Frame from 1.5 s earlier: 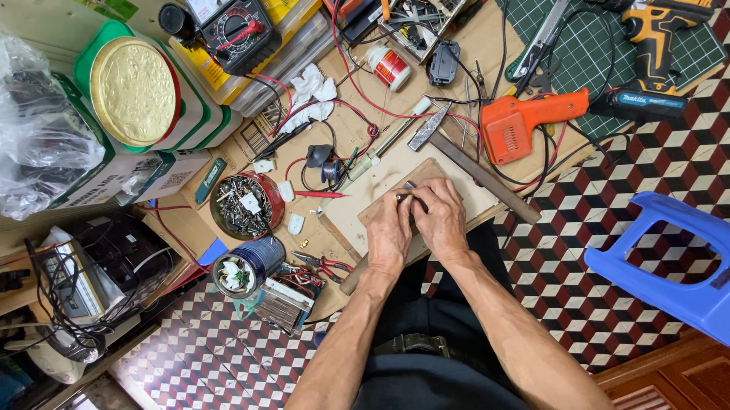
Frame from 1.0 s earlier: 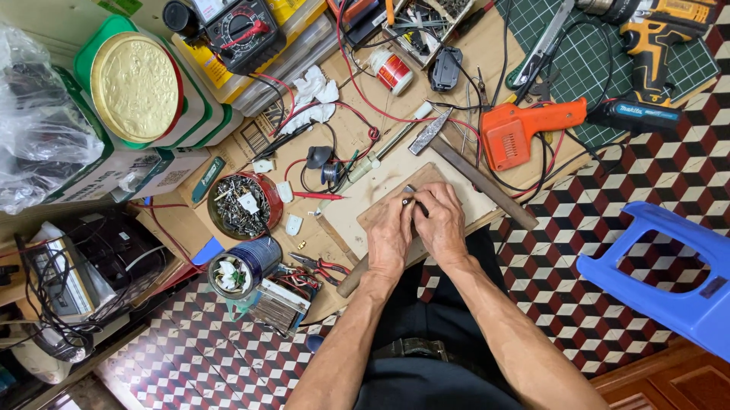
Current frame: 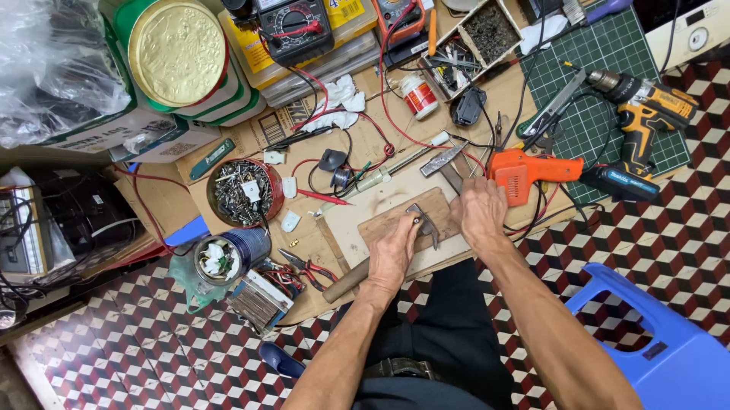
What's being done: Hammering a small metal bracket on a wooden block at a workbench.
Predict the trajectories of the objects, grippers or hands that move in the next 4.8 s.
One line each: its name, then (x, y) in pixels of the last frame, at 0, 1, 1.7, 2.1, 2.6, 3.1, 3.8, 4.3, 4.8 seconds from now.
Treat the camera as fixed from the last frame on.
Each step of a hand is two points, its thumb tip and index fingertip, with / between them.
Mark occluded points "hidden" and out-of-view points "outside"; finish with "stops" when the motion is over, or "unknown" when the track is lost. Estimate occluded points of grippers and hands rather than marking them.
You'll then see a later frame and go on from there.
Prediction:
cross-peen hammer with wooden handle: (461, 188) (447, 260) (461, 261) (450, 238) (443, 222) stops
dark metal punch: (416, 221) (416, 221) (419, 224) (417, 216) (414, 208) (416, 213) (407, 216) stops
right hand: (463, 198)/(470, 185) (442, 270)/(448, 251) (453, 268)/(461, 251) (431, 229)/(434, 232) (426, 215)/(425, 215) stops

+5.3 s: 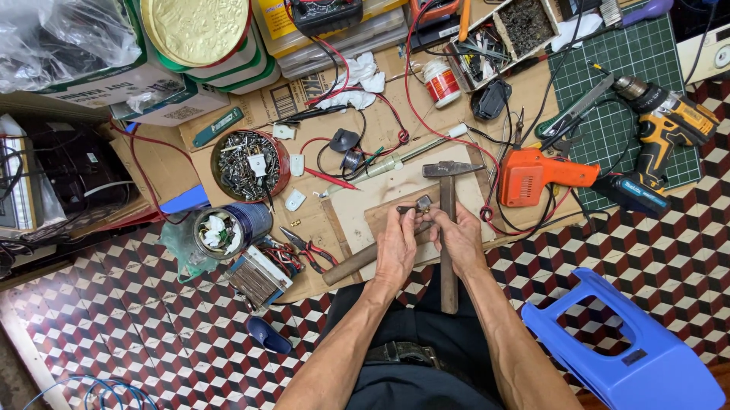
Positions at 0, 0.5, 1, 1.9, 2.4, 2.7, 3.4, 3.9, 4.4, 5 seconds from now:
cross-peen hammer with wooden handle: (448, 219) (450, 218) (448, 217) (448, 218) (448, 219) (447, 220) (448, 218) (451, 218) (483, 238) (460, 254)
dark metal punch: (406, 210) (408, 207) (410, 199) (406, 204) (408, 205) (416, 204) (426, 203) (433, 213) (428, 213) hidden
left hand: (412, 214)/(412, 208) (413, 211)/(412, 206) (414, 202)/(415, 197) (411, 207)/(412, 202) (413, 208)/(415, 203) (421, 209)/(420, 202) (427, 210)/(426, 203) (431, 217)/(433, 205) stops
right hand: (433, 210)/(430, 208) (435, 206)/(431, 208) (434, 204)/(431, 209) (433, 203)/(431, 210) (433, 204)/(430, 208) (433, 203)/(431, 207) (436, 202)/(432, 206) (438, 203)/(434, 206) (466, 239)/(472, 233) (455, 263)/(463, 240)

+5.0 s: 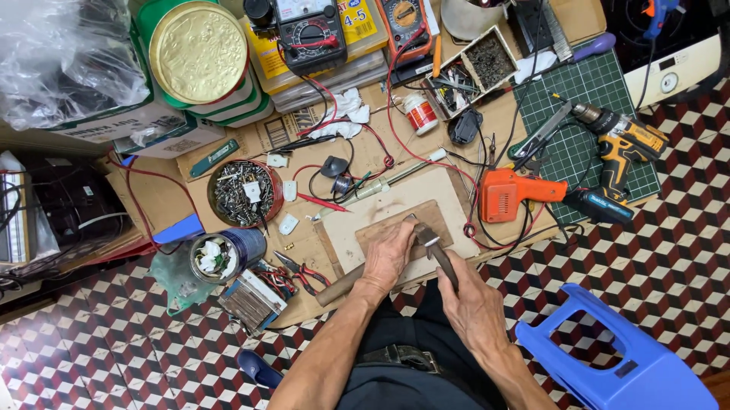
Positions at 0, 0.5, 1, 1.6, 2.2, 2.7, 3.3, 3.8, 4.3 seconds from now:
cross-peen hammer with wooden handle: (445, 264) (439, 269) (440, 266) (456, 223) (449, 213) stops
dark metal punch: hidden hidden hidden (400, 216) (414, 278) (425, 301) (420, 301) (399, 292) (389, 275)
small brass bracket: hidden hidden hidden hidden (435, 250) (444, 266) (444, 258) (435, 255) (429, 253)
left hand: (415, 234)/(415, 223) (412, 237)/(414, 226) (416, 237)/(414, 229) (405, 222)/(403, 215) (415, 285)/(412, 270) (415, 327)/(418, 318) (413, 324)/(419, 312) (401, 298)/(400, 275) (392, 284)/(388, 265)
right hand: (441, 274)/(447, 251) (434, 278)/(441, 258) (439, 271)/(450, 256) (452, 230)/(463, 208) (451, 259)/(442, 238) (455, 272)/(451, 243) (454, 263)/(451, 239) (448, 256)/(437, 242) (441, 256)/(436, 244)

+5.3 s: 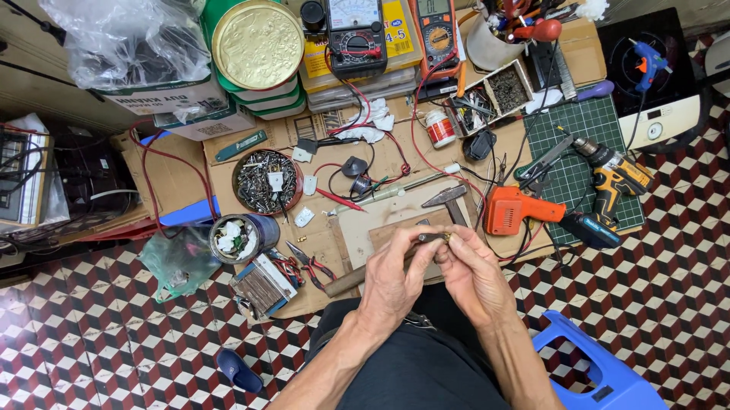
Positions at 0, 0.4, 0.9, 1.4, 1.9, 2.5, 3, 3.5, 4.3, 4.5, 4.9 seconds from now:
cross-peen hammer with wooden handle: (460, 220) (460, 220) (460, 220) (469, 225) (464, 224) (468, 219) (473, 263) (474, 261) (478, 264) (489, 264) (491, 268)
dark metal punch: (431, 237) (424, 223) (425, 214) (438, 224) (435, 231) stops
small brass bracket: (447, 237) (437, 228) (439, 218) hidden hidden hidden hidden hidden hidden hidden hidden
left hand: (434, 245)/(430, 229) (429, 231)/(430, 213) (429, 220)/(429, 209) (440, 230)/(440, 222) (432, 235)/(435, 226) stops
right hand: (457, 241)/(454, 229) (447, 232)/(443, 223) (450, 229)/(441, 221) (466, 228)/(480, 215) (460, 225)/(471, 214) (462, 220)/(470, 213) (464, 263)/(466, 267) (464, 263)/(467, 258) (467, 263)/(471, 260) (475, 260)/(476, 257) (477, 269)/(486, 253)

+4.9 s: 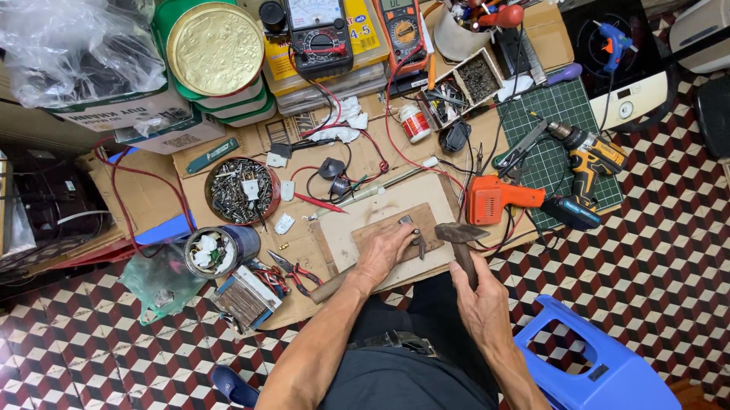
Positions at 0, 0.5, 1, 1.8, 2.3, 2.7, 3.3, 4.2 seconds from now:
cross-peen hammer with wooden handle: (467, 263) (453, 262) (449, 257) (443, 261) (465, 258) (448, 218) (467, 217) (467, 217)
dark metal punch: (415, 232) (415, 232) (416, 232) (416, 230) (415, 229) (395, 224) (436, 241) (441, 239)
left hand: (413, 239)/(412, 230) (413, 239)/(410, 233) (414, 238)/(409, 234) (415, 239)/(412, 233) (415, 236)/(413, 227) (405, 231)/(406, 226) (450, 248)/(454, 229) (452, 243)/(453, 226)
right hand: (454, 265)/(462, 248) (439, 263)/(448, 248) (438, 259)/(446, 243) (436, 261)/(444, 249) (454, 258)/(463, 247) (445, 226)/(455, 202) (488, 235)/(473, 224) (483, 235)/(475, 225)

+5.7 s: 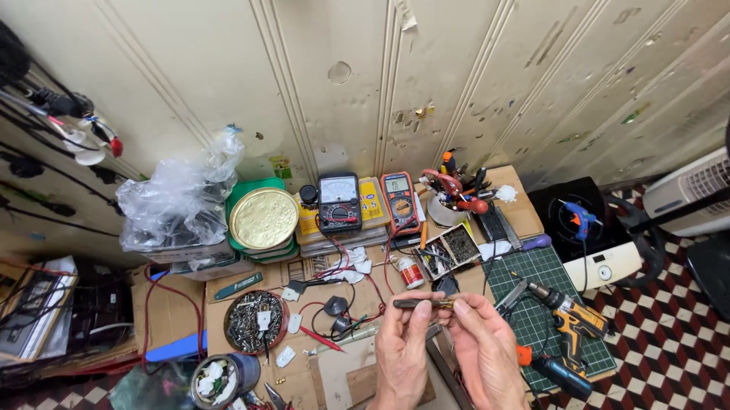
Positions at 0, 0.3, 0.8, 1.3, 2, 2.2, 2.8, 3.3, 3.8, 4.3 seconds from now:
dark metal punch: (416, 304) (427, 287) (442, 281) (464, 300) (456, 321) (456, 325) (472, 334) (497, 331) (520, 333) (514, 331)
small brass bracket: (447, 304) (467, 279) (498, 262) (497, 281) (489, 303) (487, 307) (499, 314) (526, 312) (549, 315) (554, 312)
left hand: (423, 308)/(428, 296) (430, 286)/(435, 278) (459, 283)/(466, 274) (505, 292)/(496, 276) (493, 313)/(481, 301) (491, 318)/(480, 305) (502, 326)/(498, 308) (529, 323)/(527, 306) (551, 325)/(547, 307) (551, 325)/(548, 311)
right hand: (463, 307)/(457, 298) (483, 278)/(475, 271) (514, 264)/(502, 256) (511, 283)/(498, 274) (499, 296)/(489, 291) (499, 303)/(488, 297) (513, 313)/(502, 305) (537, 316)/(526, 304) (559, 320)/(547, 305) (569, 324)/(570, 303)

